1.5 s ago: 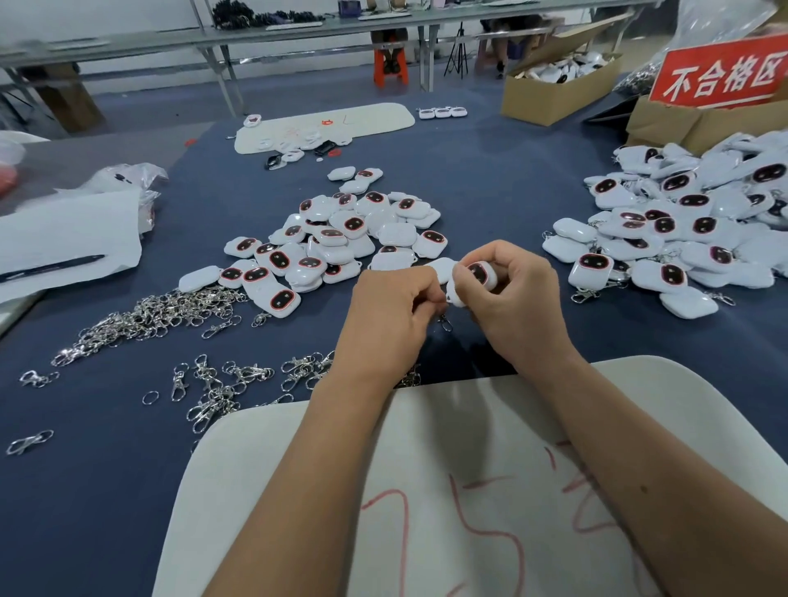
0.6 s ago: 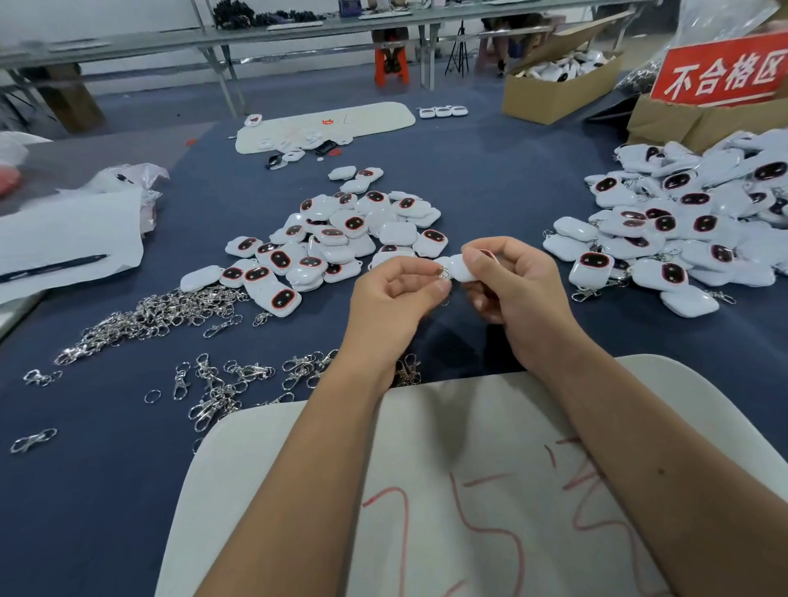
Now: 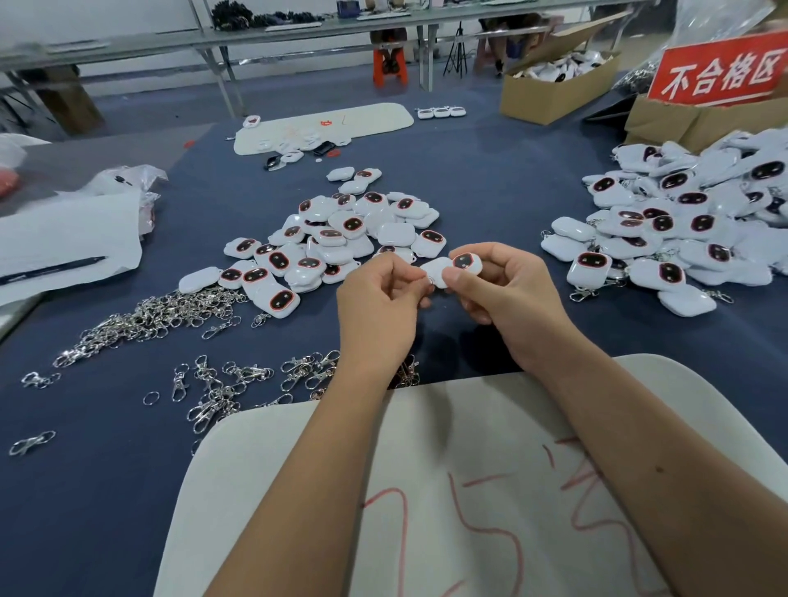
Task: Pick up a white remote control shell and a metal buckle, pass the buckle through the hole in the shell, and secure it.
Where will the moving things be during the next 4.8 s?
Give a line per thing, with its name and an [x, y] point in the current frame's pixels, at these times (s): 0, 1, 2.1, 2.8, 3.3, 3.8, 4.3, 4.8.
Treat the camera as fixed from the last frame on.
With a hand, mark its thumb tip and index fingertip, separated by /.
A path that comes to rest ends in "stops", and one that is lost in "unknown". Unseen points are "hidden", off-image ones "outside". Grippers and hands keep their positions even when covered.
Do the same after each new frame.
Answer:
white remote control shell: [452, 268] [449, 267] [454, 259] [456, 263] [454, 265] [566, 249] stops
metal keychain buckle: [425, 283] [422, 279] [428, 268] [418, 283] [427, 291] [539, 238] stops
white remote control shell: hidden hidden hidden hidden hidden [446, 262] [431, 282] [393, 266]
left hand: [420, 286]/[421, 286] [419, 283]/[422, 279] [430, 276]/[429, 264] [424, 281]/[430, 282] [427, 291]/[437, 293] [469, 291]/[463, 266] [437, 275]/[442, 279] [388, 267]/[387, 264]
right hand: [446, 274]/[451, 263] [453, 259]/[452, 265] [462, 253]/[451, 249] [462, 254]/[453, 252] [454, 258]/[454, 258] [542, 246]/[595, 218] [449, 277]/[440, 257] [401, 330]/[415, 323]

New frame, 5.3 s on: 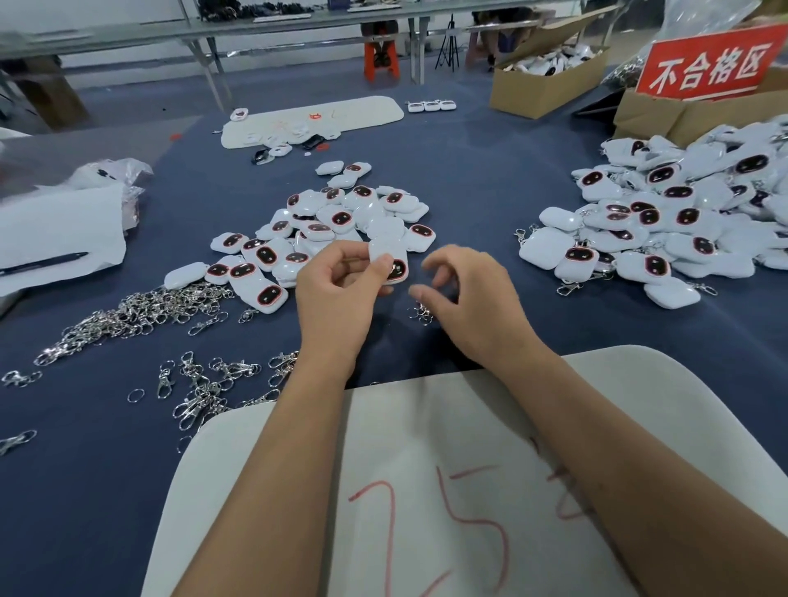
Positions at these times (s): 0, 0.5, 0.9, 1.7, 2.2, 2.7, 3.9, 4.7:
white remote control shell: [389, 261] [486, 269] [485, 267] [457, 283] [467, 278] [471, 274] [474, 274] [467, 277]
metal keychain buckle: [421, 313] [424, 304] [423, 305] [410, 289] [414, 271] [424, 269] [429, 283] [427, 279]
left hand: [382, 259]/[380, 257] [425, 309]/[412, 315] [418, 311]/[414, 308] [408, 283]/[406, 279] [405, 274]/[395, 266] [420, 279]/[425, 279] [414, 272]/[422, 278] [421, 271]/[420, 282]
right hand: [411, 289]/[421, 272] [490, 258]/[496, 250] [458, 264]/[446, 262] [423, 283]/[411, 253] [428, 271]/[422, 275] [431, 263]/[428, 277] [435, 265]/[430, 275] [432, 268]/[422, 277]

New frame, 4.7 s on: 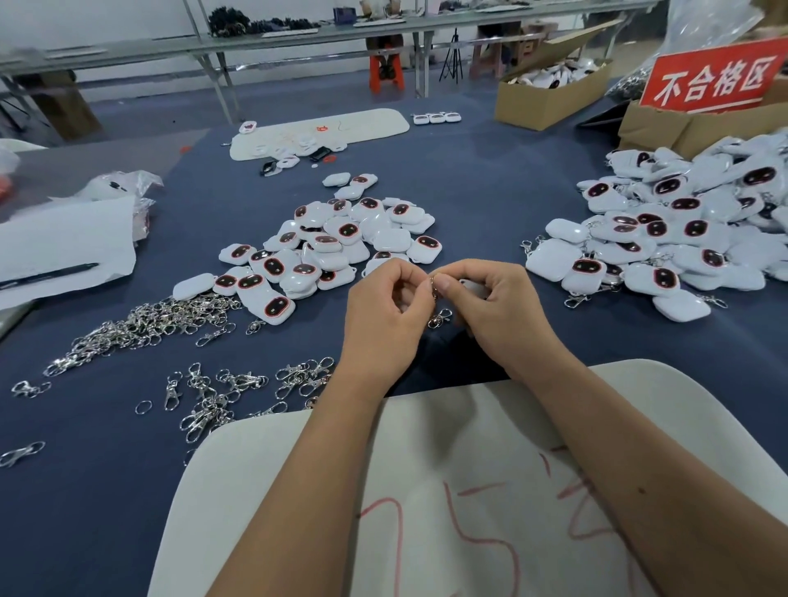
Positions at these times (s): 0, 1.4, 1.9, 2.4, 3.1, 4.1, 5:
white remote control shell: [474, 289] [489, 281] [486, 283] [480, 283] [468, 275] [471, 284] [473, 280]
metal keychain buckle: [433, 291] [446, 274] [444, 274] [435, 285] [444, 302] [445, 307] [445, 293]
left hand: [428, 283]/[427, 294] [429, 271]/[437, 277] [426, 272]/[438, 278] [418, 270]/[429, 279] [423, 286]/[438, 304] [418, 308]/[432, 308] [429, 292]/[440, 292]
right hand: [439, 280]/[429, 289] [456, 262]/[448, 269] [450, 266]/[441, 272] [440, 271]/[435, 276] [463, 267]/[453, 256] [460, 283]/[448, 271] [465, 276]/[454, 265]

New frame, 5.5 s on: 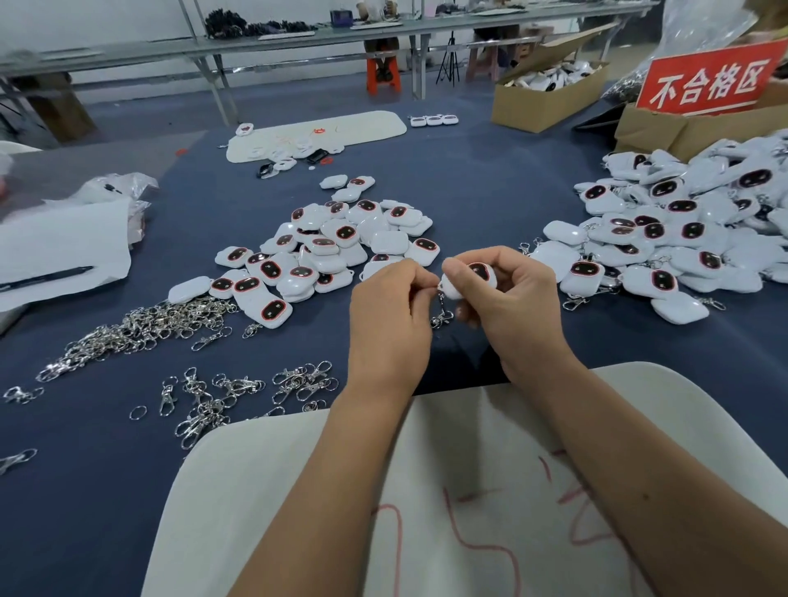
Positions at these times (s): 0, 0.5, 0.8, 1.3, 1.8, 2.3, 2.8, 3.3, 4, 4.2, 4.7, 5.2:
white remote control shell: [468, 279] [459, 269] [459, 266] [468, 265] [468, 273] [462, 265] [467, 269] [460, 260] [461, 268] [465, 259] [462, 265] [469, 262]
metal keychain buckle: [441, 303] [429, 284] [433, 270] [435, 270] [443, 294] [431, 274] [440, 286] [429, 270] [416, 298] [434, 270] [428, 272] [417, 283]
left hand: [422, 288]/[434, 291] [421, 281]/[418, 275] [432, 277]/[430, 269] [431, 283]/[430, 275] [433, 297]/[446, 298] [430, 284]/[426, 275] [423, 287]/[438, 291] [428, 280]/[428, 271] [425, 292]/[434, 295] [435, 283]/[431, 273] stops
right hand: [449, 261]/[456, 272] [444, 270]/[444, 261] [454, 256]/[447, 262] [462, 250]/[456, 268] [455, 253]/[459, 278] [456, 252]/[452, 258] [453, 259]/[457, 264] [453, 252]/[452, 250] [453, 256]/[450, 255] [460, 251]/[456, 245] [456, 254]/[454, 256] [463, 248]/[461, 253]

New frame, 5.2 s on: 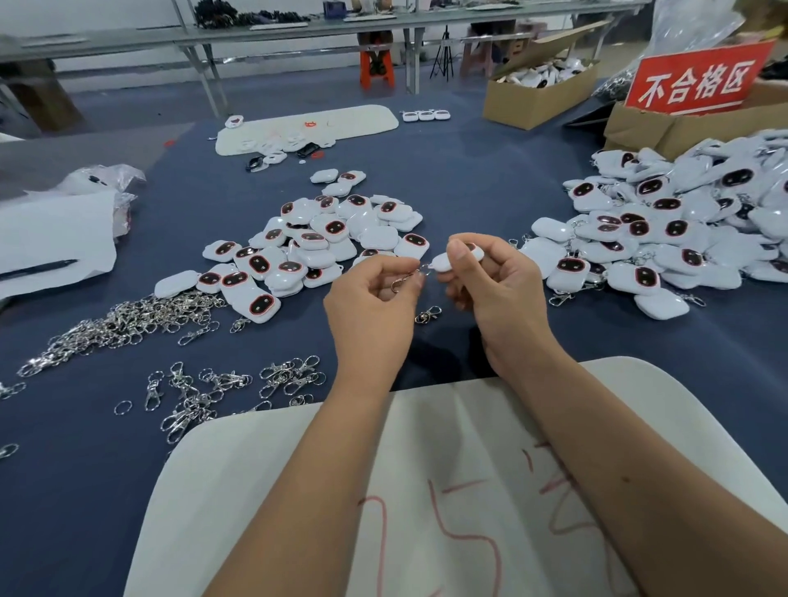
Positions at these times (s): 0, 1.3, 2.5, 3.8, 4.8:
white remote control shell: [457, 257] [621, 296] stops
white remote control shell: [371, 257] [419, 277] [468, 291] [468, 290] [479, 282]
metal keychain buckle: [428, 315] [428, 315] [422, 283] [418, 292] [437, 291]
left hand: [415, 277]/[417, 266] [400, 276]/[410, 264] [409, 271]/[410, 283] [411, 280]/[406, 282] [421, 282]/[429, 288]
right hand: [451, 244]/[449, 248] [423, 292]/[414, 244] [425, 287]/[432, 302] [423, 286]/[416, 281] [439, 278]/[439, 289]

